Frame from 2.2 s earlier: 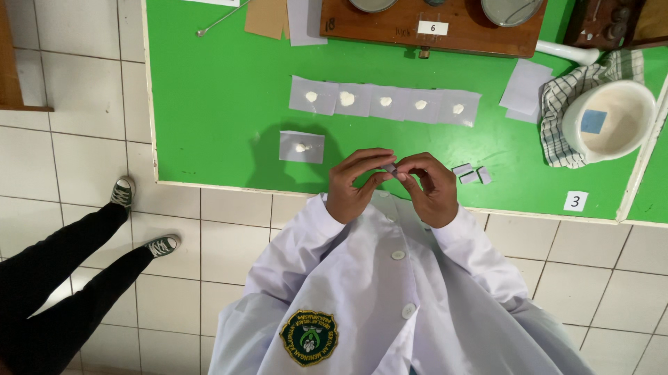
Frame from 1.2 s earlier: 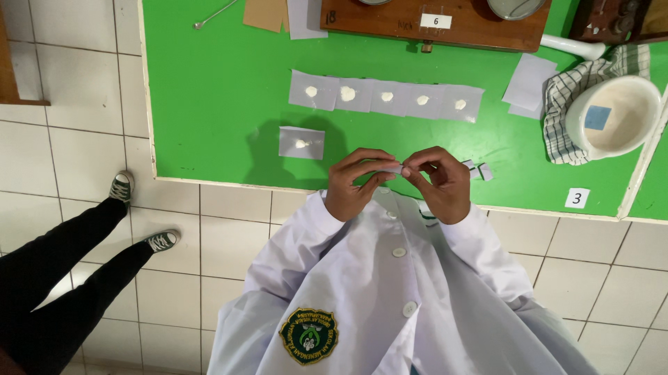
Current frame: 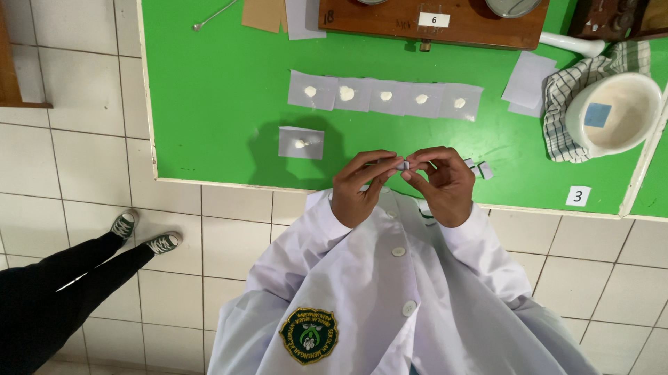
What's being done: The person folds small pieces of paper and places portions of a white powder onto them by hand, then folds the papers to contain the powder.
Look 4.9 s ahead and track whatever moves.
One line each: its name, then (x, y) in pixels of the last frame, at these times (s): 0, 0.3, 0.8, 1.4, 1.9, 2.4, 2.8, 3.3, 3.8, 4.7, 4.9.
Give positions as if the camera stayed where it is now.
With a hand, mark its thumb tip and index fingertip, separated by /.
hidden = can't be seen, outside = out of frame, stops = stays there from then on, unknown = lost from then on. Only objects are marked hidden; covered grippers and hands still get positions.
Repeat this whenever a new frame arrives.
small folded paper packet: (403, 166) (404, 166) (411, 160) (418, 157) (417, 156) (414, 156) (413, 154) (414, 157) (412, 161) (418, 165) (422, 169)
left hand: (393, 166)/(402, 159) (396, 168)/(399, 161) (412, 163)/(413, 154) (415, 157)/(421, 151) (419, 165)/(419, 150) (415, 161)/(413, 146) (414, 161)/(410, 148) (416, 160)/(414, 154) (421, 166)/(418, 152) (418, 165)/(419, 162) (423, 171)/(420, 166)
right hand: (402, 174)/(417, 159) (407, 172)/(418, 155) (417, 163)/(420, 157) (421, 158)/(423, 154) (429, 155)/(428, 150) (425, 153)/(427, 149) (426, 150)/(426, 149) (422, 154)/(427, 154) (423, 153)/(424, 156) (426, 156)/(426, 157) (429, 161)/(429, 165)

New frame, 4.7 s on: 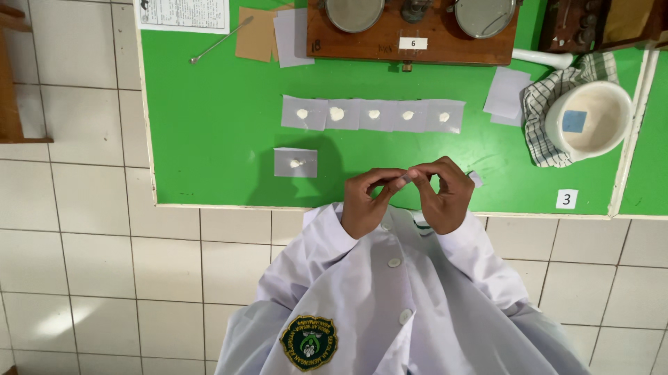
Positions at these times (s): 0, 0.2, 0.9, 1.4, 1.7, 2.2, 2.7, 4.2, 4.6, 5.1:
small folded paper packet: (406, 177) (409, 181) (413, 183) (411, 182) (412, 182) (410, 186) (405, 197) (462, 195) stops
paper with white powder: (295, 162) (295, 162) (295, 162) (295, 162) (295, 162) (295, 162) (295, 162) (345, 162) (375, 164) (376, 163)
left hand: (406, 177)/(406, 174) (411, 182)/(408, 178) (416, 185)/(417, 179) (408, 179)/(409, 179) (410, 180)/(411, 181) (408, 184)/(410, 183) (405, 199)/(400, 195) (340, 173)/(333, 153) (371, 176)/(365, 153) (367, 180)/(367, 153)
right hand: (413, 168)/(413, 170) (416, 173)/(416, 177) (422, 177)/(421, 178) (422, 175)/(420, 179) (426, 173)/(423, 180) (422, 179)/(424, 183) (410, 192)/(412, 187) (408, 171)/(416, 167) (384, 179)/(387, 157) (385, 182)/(389, 156)

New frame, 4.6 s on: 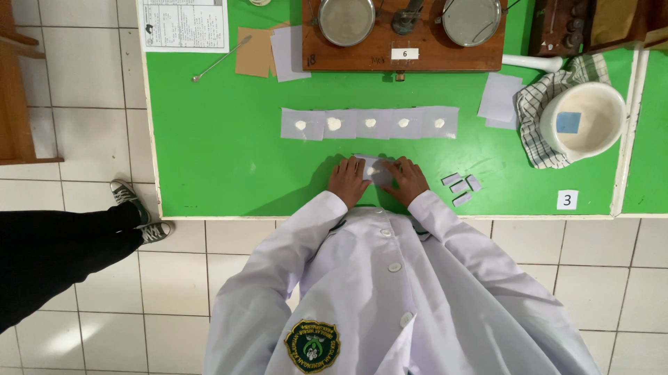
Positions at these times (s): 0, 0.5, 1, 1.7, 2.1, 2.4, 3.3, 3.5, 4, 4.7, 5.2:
paper with white powder: (373, 171) (374, 170) (374, 170) (373, 172) (373, 172) (372, 172) (375, 162) (376, 163) (375, 159) stops
left hand: (369, 183)/(362, 160) (366, 187)/(365, 161) (366, 187)/(364, 161) (366, 187)/(363, 165) (366, 186)/(362, 164) (366, 187)/(362, 166) (364, 175)/(361, 170) (363, 174)/(360, 174) (366, 171)/(363, 165) (369, 156)/(359, 147) (368, 154)/(359, 149)
right hand: (383, 186)/(384, 163) (384, 189)/(387, 163) (389, 192)/(389, 163) (387, 188)/(392, 184) (388, 188)/(388, 185) (387, 188)/(388, 185) (391, 175)/(392, 175) (388, 181)/(393, 171) (382, 171)/(386, 144) (380, 156)/(386, 147) (380, 152)/(386, 148)

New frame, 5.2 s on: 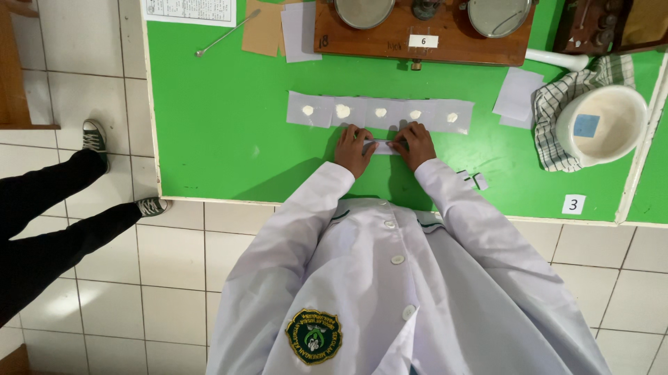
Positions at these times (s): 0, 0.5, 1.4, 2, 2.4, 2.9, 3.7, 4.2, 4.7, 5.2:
left hand: (378, 144)/(369, 139) (372, 144)/(370, 140) (368, 146)/(371, 143) (371, 144)/(379, 140) (370, 150)/(376, 149) (373, 156)/(377, 149) (384, 173)/(389, 154) (382, 176)/(380, 151) (383, 169)/(379, 151) (392, 163)/(383, 147)
right hand: (390, 143)/(397, 139) (389, 143)/(396, 138) (391, 142)/(395, 140) (393, 140)/(390, 141) (393, 148)/(390, 148) (394, 159)/(389, 152) (392, 168)/(390, 152) (389, 150)/(395, 139) (385, 167)/(387, 148) (390, 157)/(393, 151)

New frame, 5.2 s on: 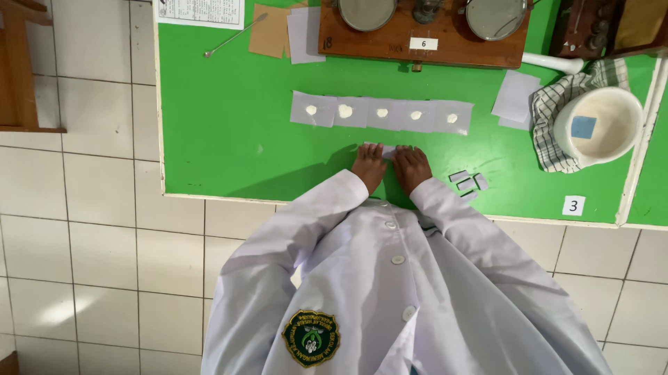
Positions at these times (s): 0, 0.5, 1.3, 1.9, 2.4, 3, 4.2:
left hand: (392, 163)/(383, 148) (376, 150)/(380, 145) (380, 151)/(381, 149) (394, 168)/(393, 159) (392, 172)/(389, 163) (390, 168)/(393, 156) (391, 155)/(389, 148)
right hand: (390, 157)/(393, 152) (396, 151)/(397, 147) (400, 156)/(400, 152) (401, 155)/(401, 150) (397, 156)/(402, 160) (398, 161)/(399, 162) (401, 164)/(396, 160)

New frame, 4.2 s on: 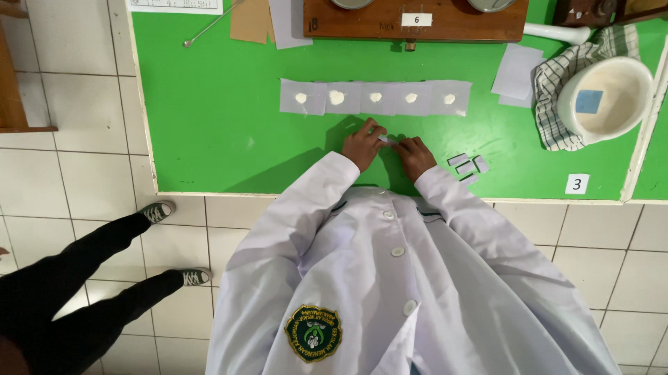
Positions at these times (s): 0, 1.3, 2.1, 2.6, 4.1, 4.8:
left hand: (386, 141)/(384, 134) (382, 163)/(385, 136) (377, 142)/(379, 144) (374, 145)/(379, 143) (380, 161)/(387, 140) (384, 160)/(393, 140)

